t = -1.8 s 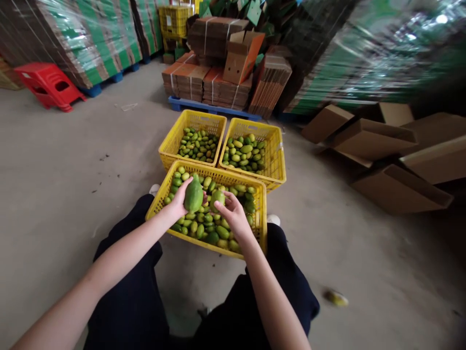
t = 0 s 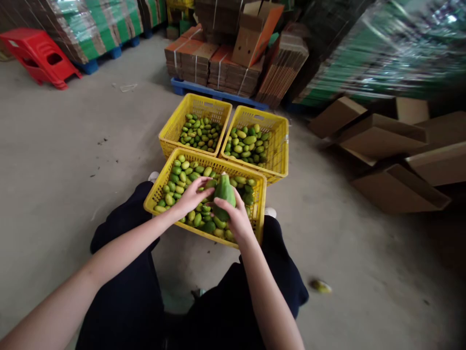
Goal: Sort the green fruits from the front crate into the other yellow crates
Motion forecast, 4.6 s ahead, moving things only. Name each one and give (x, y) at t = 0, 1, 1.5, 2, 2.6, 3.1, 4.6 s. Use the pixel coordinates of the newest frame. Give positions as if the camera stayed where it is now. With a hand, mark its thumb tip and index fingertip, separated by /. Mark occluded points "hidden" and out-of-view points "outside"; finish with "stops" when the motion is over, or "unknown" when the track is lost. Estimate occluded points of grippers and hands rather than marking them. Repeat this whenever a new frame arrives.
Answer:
large dark green pear-shaped fruit: (224, 197) (226, 191) (226, 194) (239, 199) (226, 206) (236, 195) (225, 200)
small yellow-green fruit: (211, 185) (215, 180) (211, 188) (196, 182) (201, 190) (211, 185) (198, 183)
left hand: (216, 188)/(213, 181) (213, 183)/(213, 174) (213, 195)/(217, 182) (194, 179)/(202, 174) (204, 179)/(211, 190) (208, 182)/(211, 170) (199, 172)/(208, 179)
right hand: (217, 198)/(219, 185) (215, 194)/(227, 183) (214, 196)/(225, 182) (246, 190)/(238, 183) (232, 195)/(223, 193) (244, 186)/(237, 185) (232, 186)/(222, 185)

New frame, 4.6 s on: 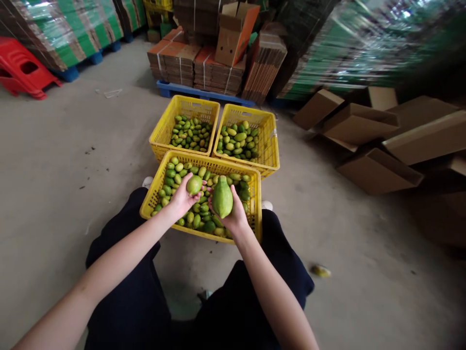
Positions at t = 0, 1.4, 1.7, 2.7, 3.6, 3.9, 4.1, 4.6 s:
large dark green pear-shaped fruit: (222, 198) (228, 198) (226, 193) (229, 189) (222, 194) (224, 182) (224, 182) (227, 188)
small yellow-green fruit: (194, 185) (200, 195) (205, 189) (191, 183) (201, 184) stops
left hand: (193, 174)/(203, 180) (203, 186)/(200, 185) (216, 195)/(204, 182) (190, 173)/(195, 166) (199, 178)/(206, 173) (208, 185)/(203, 167) (210, 189)/(204, 168) (199, 181)/(207, 171)
right hand: (227, 184)/(218, 184) (223, 190)/(229, 183) (217, 199)/(233, 183) (236, 183)/(227, 173) (227, 183)/(217, 186) (226, 180)/(225, 177) (216, 193)/(232, 174) (234, 180)/(222, 180)

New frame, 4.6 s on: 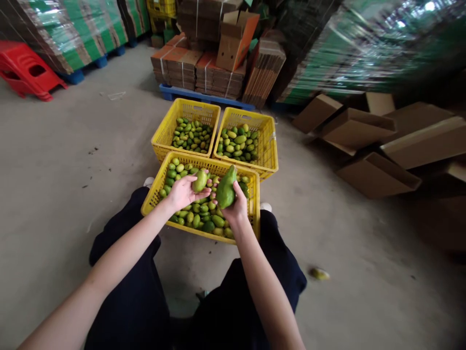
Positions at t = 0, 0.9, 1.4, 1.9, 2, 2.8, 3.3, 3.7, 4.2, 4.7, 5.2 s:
large dark green pear-shaped fruit: (226, 188) (220, 203) (232, 181) hidden hidden hidden hidden hidden hidden hidden hidden
oval bright green fruit: hidden hidden hidden hidden hidden (196, 204) (202, 204) (206, 207) (179, 177) (171, 178) (180, 178)
left hand: (199, 180)/(207, 172) (194, 211)/(196, 203) (178, 207)/(180, 198) (180, 205)/(180, 196) (178, 204)/(177, 196) (184, 220)/(195, 189) (196, 212)/(205, 194) (203, 220)/(210, 200) (178, 187)/(180, 168) (170, 187)/(172, 168) (179, 188)/(181, 168)
right hand: (232, 180)/(221, 181) (215, 197)/(216, 197) (229, 185)/(228, 186) unknown

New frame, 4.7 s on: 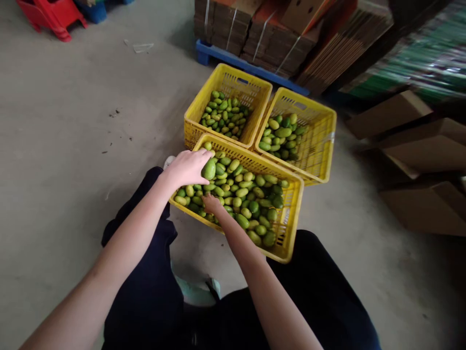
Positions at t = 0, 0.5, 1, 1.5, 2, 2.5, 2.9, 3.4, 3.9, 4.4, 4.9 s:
oval bright green fruit: (209, 169) (222, 172) (259, 177) (263, 191) (271, 193) (252, 195) (266, 188) (247, 188) (247, 189) (239, 194) (242, 190)
plump oval green fruit: hidden hidden (291, 197) (283, 204) (287, 205) (272, 206) (279, 197) (284, 211) (276, 207) (280, 216) (273, 204)
left hand: (207, 180)/(212, 157) (218, 185)/(225, 161) (263, 196)/(270, 158) (251, 195)/(277, 182) (273, 204)/(277, 188) (260, 185)/(252, 191) (272, 202)/(262, 181) (258, 173)/(260, 179) (253, 171)/(261, 181) (248, 179)/(254, 187) (239, 181)/(254, 184)
right hand: (205, 210)/(202, 201) (209, 207)/(208, 200) (290, 206)/(294, 195) (273, 211)/(284, 190) (283, 208)/(288, 191) (282, 194)/(267, 201) (273, 201)/(288, 190) (297, 197)/(280, 193) (300, 192)/(271, 189) (288, 194)/(273, 194) (283, 204)/(281, 195)

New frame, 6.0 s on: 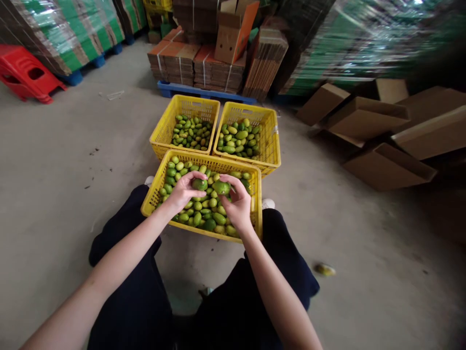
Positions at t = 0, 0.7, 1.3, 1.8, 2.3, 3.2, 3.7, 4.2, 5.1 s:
oval bright green fruit: (199, 184) (199, 181) (193, 195) (184, 216) (204, 166) (196, 171) (189, 175) stops
plump oval green fruit: (221, 188) (221, 194) (218, 200) (205, 217) (235, 189) (227, 179) (216, 185) (215, 181) (213, 175)
left hand: (207, 195)/(203, 179) (195, 178)/(207, 175) (196, 196)/(190, 188) (193, 242)/(183, 208) (207, 171)/(207, 158) (196, 157)/(205, 156) (189, 163)/(195, 166) (188, 169)/(194, 165) (191, 166)/(196, 161)
right hand: (219, 194)/(222, 182) (224, 184)/(215, 192) (214, 197)/(218, 194) (195, 235)/(212, 208) (226, 189)/(237, 174) (228, 160)/(222, 171) (214, 167)/(213, 177) (215, 166)/(211, 169) (205, 184)/(213, 167)

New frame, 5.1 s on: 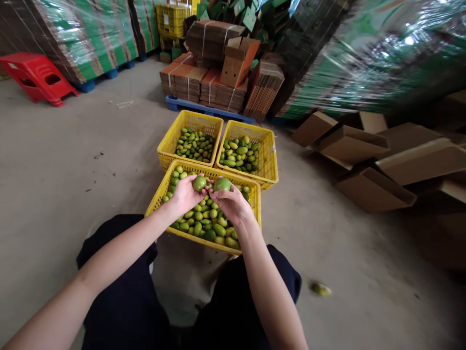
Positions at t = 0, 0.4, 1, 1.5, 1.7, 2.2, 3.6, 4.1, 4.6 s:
oval bright green fruit: (199, 183) (206, 180) (192, 173) (203, 174) (204, 178) (204, 178) (202, 169) hidden hidden
plump oval green fruit: (222, 186) (231, 181) (228, 184) (230, 181) (227, 182) (227, 184) (245, 202) (213, 221) (240, 152)
left hand: (200, 176)/(205, 172) (212, 191)/(211, 170) (195, 161)/(204, 160) (197, 161)/(205, 153) (199, 165)/(206, 156) (200, 164)/(207, 155) (188, 162)/(193, 164) (184, 218)/(188, 205) (190, 211)/(192, 201)
right hand: (215, 194)/(222, 179) (218, 189)/(231, 172) (234, 172)/(225, 168) (243, 172)/(237, 163) (240, 171)/(235, 163) (235, 172)/(235, 168) (248, 193)/(248, 189) (206, 213)/(206, 210) (272, 158)/(271, 156)

